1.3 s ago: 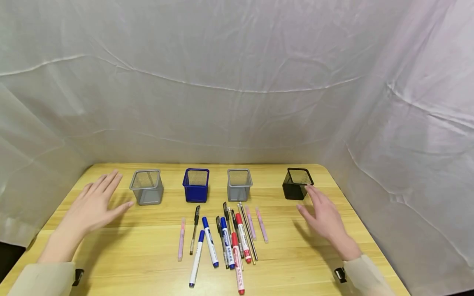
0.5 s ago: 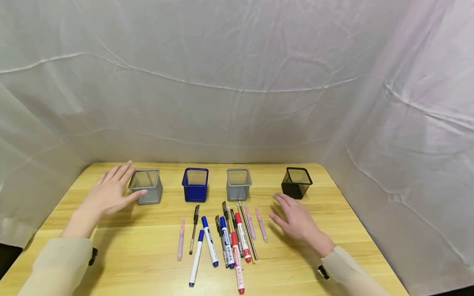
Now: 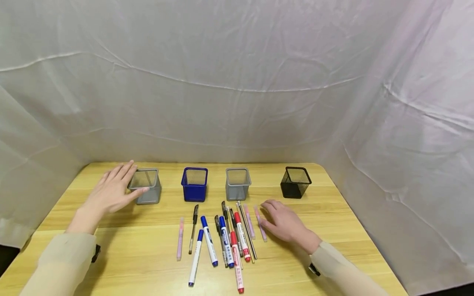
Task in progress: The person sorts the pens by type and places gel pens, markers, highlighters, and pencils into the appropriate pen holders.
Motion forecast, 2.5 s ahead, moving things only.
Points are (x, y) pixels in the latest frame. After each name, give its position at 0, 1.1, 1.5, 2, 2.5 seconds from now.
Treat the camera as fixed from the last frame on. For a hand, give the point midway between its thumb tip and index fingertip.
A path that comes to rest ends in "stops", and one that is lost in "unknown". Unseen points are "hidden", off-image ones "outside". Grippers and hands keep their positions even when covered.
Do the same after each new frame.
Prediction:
pink highlighter: (261, 224) (258, 217) (258, 215) (254, 212) (245, 206)
right hand: (262, 212) (258, 216) (258, 215) (253, 210) (244, 203)

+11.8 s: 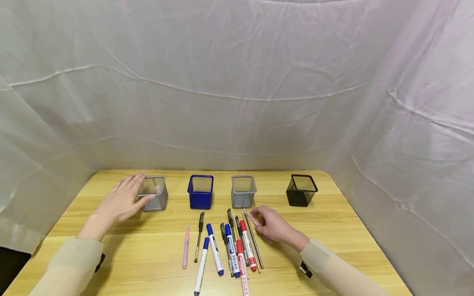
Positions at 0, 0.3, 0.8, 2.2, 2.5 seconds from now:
pink highlighter: (258, 224) (258, 224) (259, 221) (237, 206) (227, 204)
right hand: (254, 220) (256, 221) (257, 217) (237, 194) (227, 189)

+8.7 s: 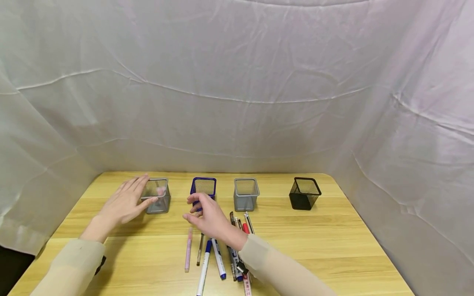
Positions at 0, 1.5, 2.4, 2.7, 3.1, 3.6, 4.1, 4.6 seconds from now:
pink highlighter: (188, 250) (188, 251) (194, 247) (191, 242) (187, 236) (180, 219) (177, 197) (176, 178)
right hand: (188, 207) (185, 234) (183, 236) (181, 231) (178, 223) (178, 206) (182, 185) (183, 168)

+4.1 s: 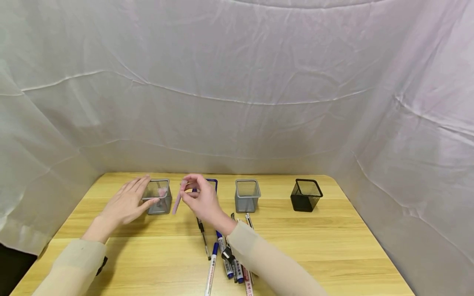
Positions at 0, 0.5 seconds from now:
pink highlighter: (179, 198) (177, 179)
right hand: (183, 186) (185, 169)

